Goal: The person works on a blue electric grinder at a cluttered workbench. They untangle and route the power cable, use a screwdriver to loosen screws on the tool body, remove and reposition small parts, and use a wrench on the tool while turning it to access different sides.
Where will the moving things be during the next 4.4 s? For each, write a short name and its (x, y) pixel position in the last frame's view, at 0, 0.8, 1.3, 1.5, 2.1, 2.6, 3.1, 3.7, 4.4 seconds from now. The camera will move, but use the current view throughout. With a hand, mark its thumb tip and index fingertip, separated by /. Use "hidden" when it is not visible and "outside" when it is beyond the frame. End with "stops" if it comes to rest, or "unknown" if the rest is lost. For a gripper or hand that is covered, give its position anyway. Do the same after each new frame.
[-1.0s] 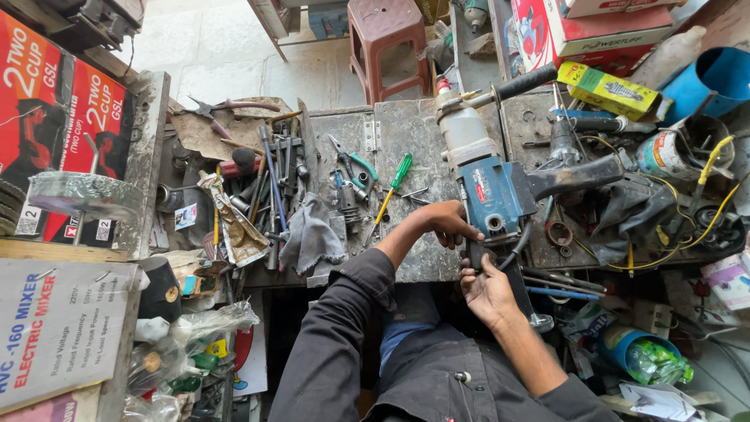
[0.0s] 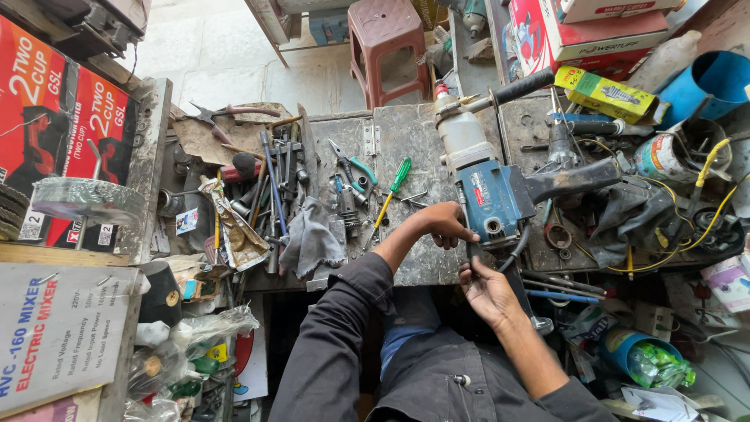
black-handled screwdriver: (471, 239) (470, 241) (469, 238) (458, 233) (459, 232) (455, 225) (462, 229) (459, 230) (460, 222)
left hand: (475, 240)/(460, 241) (481, 238)/(469, 242) (487, 236)/(463, 221) (470, 229)/(453, 225) (466, 237)/(457, 228) (463, 230)/(453, 221) (458, 223)/(459, 227) (449, 221)/(466, 226) (464, 222)/(461, 230)
right hand: (478, 252)/(468, 253) (487, 252)/(468, 252) (472, 245)/(471, 237) (481, 256)/(473, 246) (461, 200)/(477, 172) (455, 199)/(477, 172) (454, 199)/(477, 172) (454, 199)/(477, 172) (470, 188)/(463, 173)

